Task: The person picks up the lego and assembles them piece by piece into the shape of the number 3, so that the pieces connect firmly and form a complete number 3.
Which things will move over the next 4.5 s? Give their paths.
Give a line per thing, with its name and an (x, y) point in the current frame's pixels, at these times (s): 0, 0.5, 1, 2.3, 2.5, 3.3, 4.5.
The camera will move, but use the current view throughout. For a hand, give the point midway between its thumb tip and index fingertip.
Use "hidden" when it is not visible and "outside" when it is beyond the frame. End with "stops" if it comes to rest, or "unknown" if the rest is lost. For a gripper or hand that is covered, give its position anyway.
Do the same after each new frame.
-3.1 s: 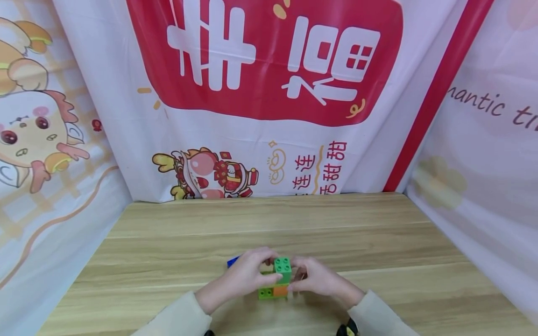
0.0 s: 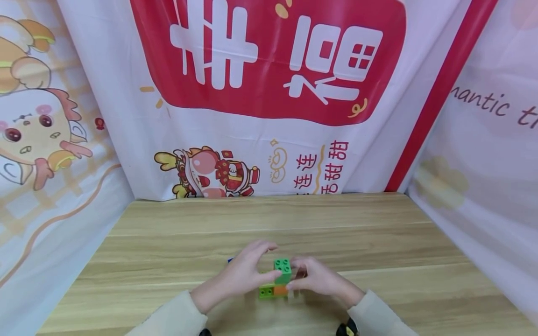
left hand: (277, 258) (271, 248) (259, 238) (243, 249) (242, 252) (237, 261) (236, 258)

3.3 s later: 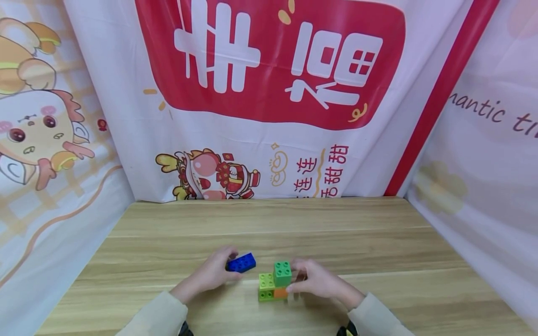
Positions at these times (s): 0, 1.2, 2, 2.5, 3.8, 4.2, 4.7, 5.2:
blue rectangular lego brick: (241, 264) (242, 260) (244, 246) (250, 242) (262, 246) (266, 249) (271, 252) (273, 260)
left hand: (238, 263) (236, 260) (238, 246) (244, 243) (255, 246) (259, 248) (263, 253) (266, 260)

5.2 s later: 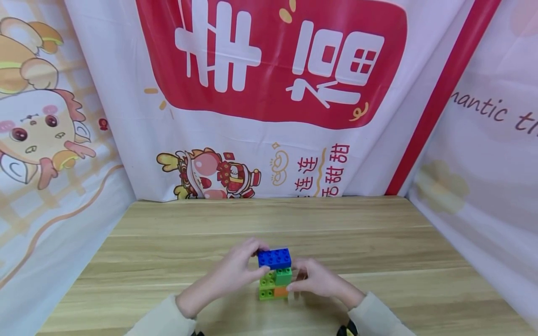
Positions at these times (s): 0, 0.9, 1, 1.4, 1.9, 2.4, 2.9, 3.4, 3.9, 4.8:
left hand: (267, 259) (270, 263) (271, 263) (273, 266) (273, 266) (273, 266) (274, 267) (273, 266) (269, 257) (258, 282)

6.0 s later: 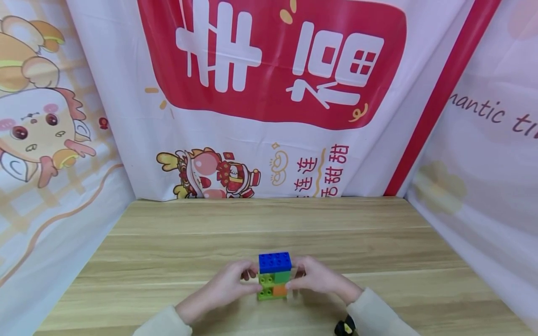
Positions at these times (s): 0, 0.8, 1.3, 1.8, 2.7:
green square lego brick: (282, 276) (277, 252) (273, 240) (271, 239) (269, 238)
blue rectangular lego brick: (275, 262) (270, 237) (266, 228) (264, 228) (263, 231)
lime and orange lego assembly: (272, 287) (269, 272) (268, 263) (266, 261) (266, 258)
left hand: (258, 282) (254, 261) (252, 252) stops
right hand: (277, 278) (275, 262) (272, 254) (269, 251) (270, 249)

